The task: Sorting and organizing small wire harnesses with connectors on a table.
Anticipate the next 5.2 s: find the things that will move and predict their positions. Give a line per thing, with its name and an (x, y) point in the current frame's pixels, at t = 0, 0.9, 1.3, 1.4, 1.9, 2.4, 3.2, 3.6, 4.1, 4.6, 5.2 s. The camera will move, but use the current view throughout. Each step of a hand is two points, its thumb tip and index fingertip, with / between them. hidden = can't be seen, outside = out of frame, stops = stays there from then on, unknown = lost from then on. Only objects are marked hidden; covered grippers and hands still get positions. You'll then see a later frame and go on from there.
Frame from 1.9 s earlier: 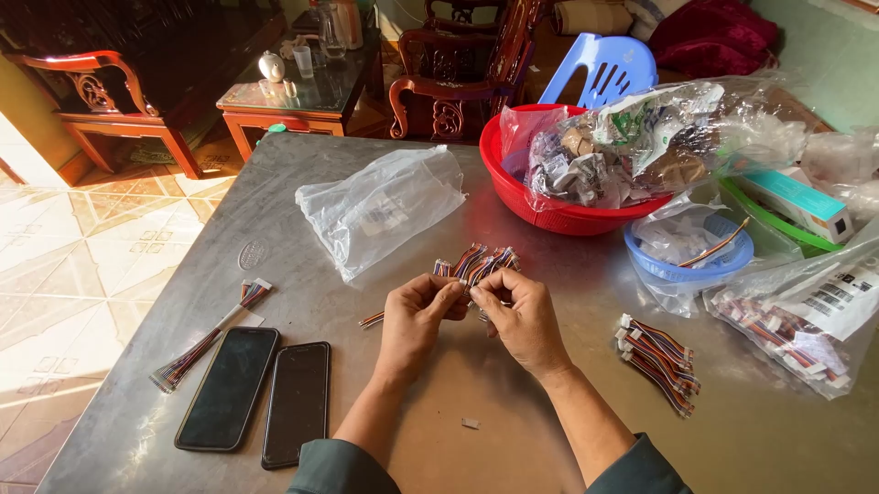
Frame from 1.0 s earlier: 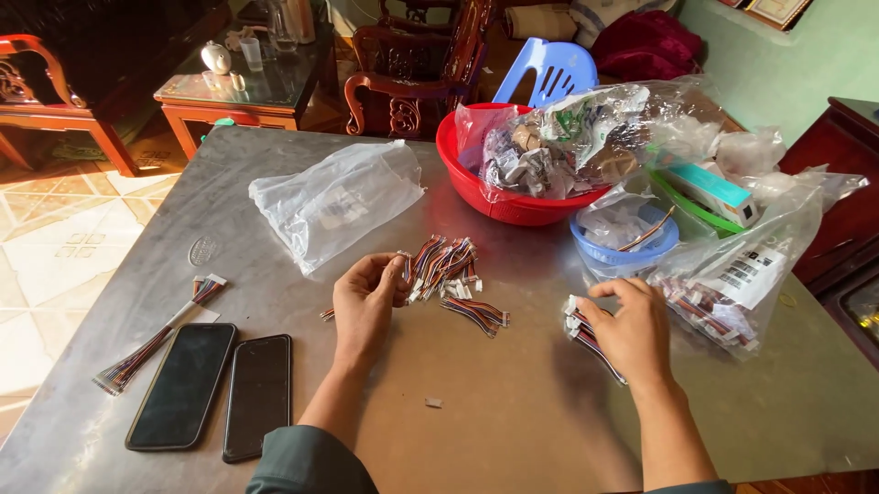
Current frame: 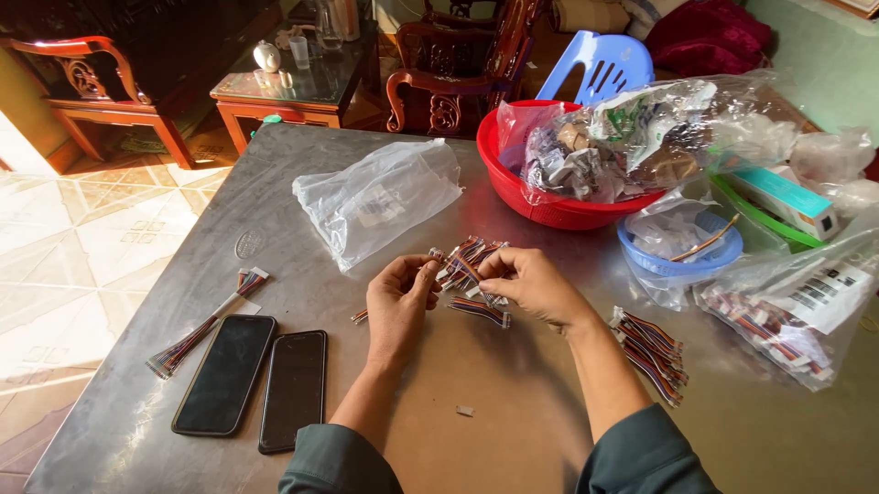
multicolored wire harness with white connectors: (466, 273) (431, 246) (460, 257) (471, 262) (481, 267) (480, 269) (485, 300) (472, 321) (483, 292) (484, 294) (480, 273)
left hand: (435, 262)/(438, 261) (432, 268)/(435, 254) (458, 284)/(445, 254) (470, 293)/(454, 253) (473, 299)/(455, 248) (473, 304)/(463, 252) (472, 291)/(473, 277) (471, 287)/(468, 289) (490, 313)/(489, 318) (491, 318)/(488, 327) (485, 308)/(483, 314)
right hand: (480, 287)/(475, 277) (451, 401)/(453, 409) (458, 276)/(457, 274) (461, 277)/(463, 279) (460, 286)/(467, 293) (455, 285)/(465, 284) (476, 276)/(485, 288) (450, 301)/(462, 309) (474, 274)/(482, 282) (472, 275)/(482, 278) (467, 287)/(475, 290)

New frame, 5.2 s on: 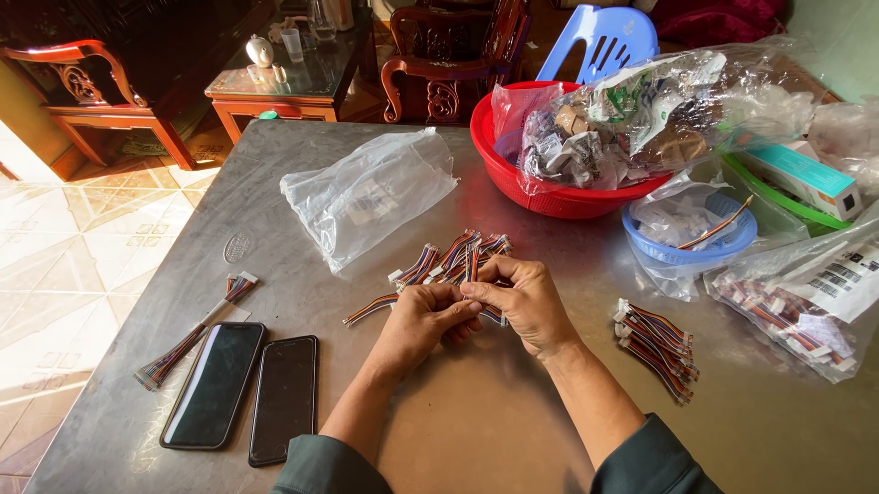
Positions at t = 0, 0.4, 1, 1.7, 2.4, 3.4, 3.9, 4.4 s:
multicolored wire harness with white connectors: (472, 270) (477, 285) (457, 257) (452, 257) (460, 261) stops
left hand: (480, 306)/(479, 313) (486, 313)/(483, 320) (461, 283)/(462, 279) (460, 282)/(459, 283) (467, 287)/(465, 287) (467, 286)/(468, 285) (466, 286)/(465, 282) (461, 283)/(460, 281)
right hand: (461, 285)/(469, 288) (468, 272)/(477, 274) (463, 267)/(464, 267) (460, 275)/(463, 274) stops

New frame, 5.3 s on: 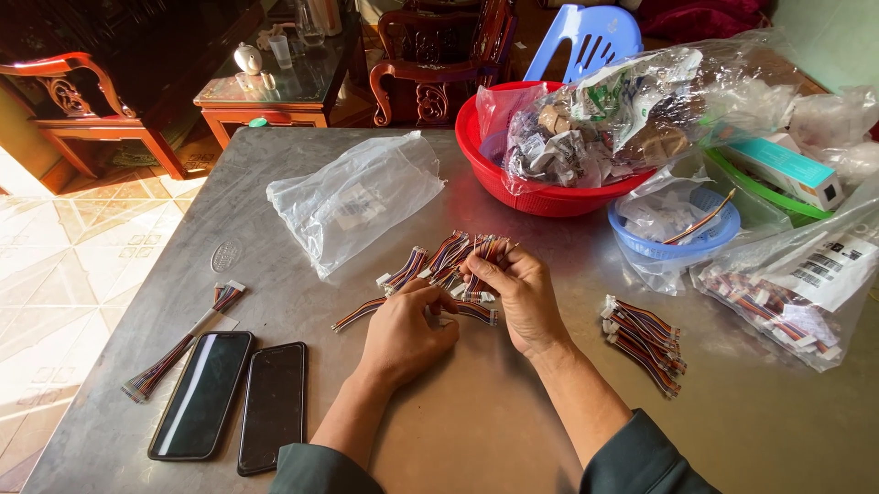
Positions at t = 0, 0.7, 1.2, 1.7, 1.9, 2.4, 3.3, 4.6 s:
left hand: (454, 326)/(457, 312) (434, 277)/(442, 264) (431, 275)/(432, 260) (434, 284)/(433, 255) (437, 285)/(434, 258) (443, 287)/(444, 259) (442, 284)/(442, 259) (439, 275)/(438, 273)
right hand: (467, 258)/(468, 258) (462, 272)/(470, 270) (451, 281)/(459, 276) (453, 287)/(457, 280) (453, 290)/(458, 283) (456, 288)/(459, 283) (451, 283)/(455, 278) (446, 283)/(449, 282)

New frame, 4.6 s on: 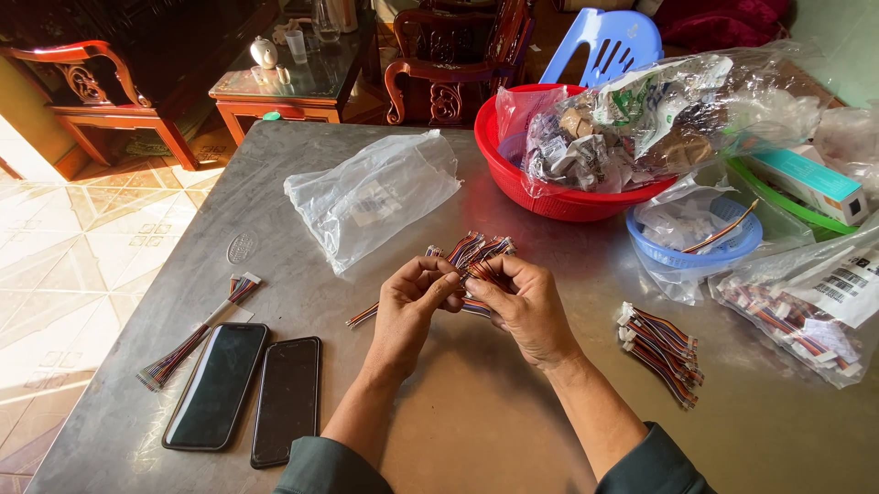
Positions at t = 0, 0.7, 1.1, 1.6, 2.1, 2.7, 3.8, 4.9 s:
right hand: (464, 282)/(467, 281) (479, 282)/(484, 280) (479, 284)/(486, 284) (476, 280)/(482, 282) (471, 279)/(478, 278) (466, 279)/(474, 277) (469, 283)/(475, 277) (480, 282)/(489, 282)

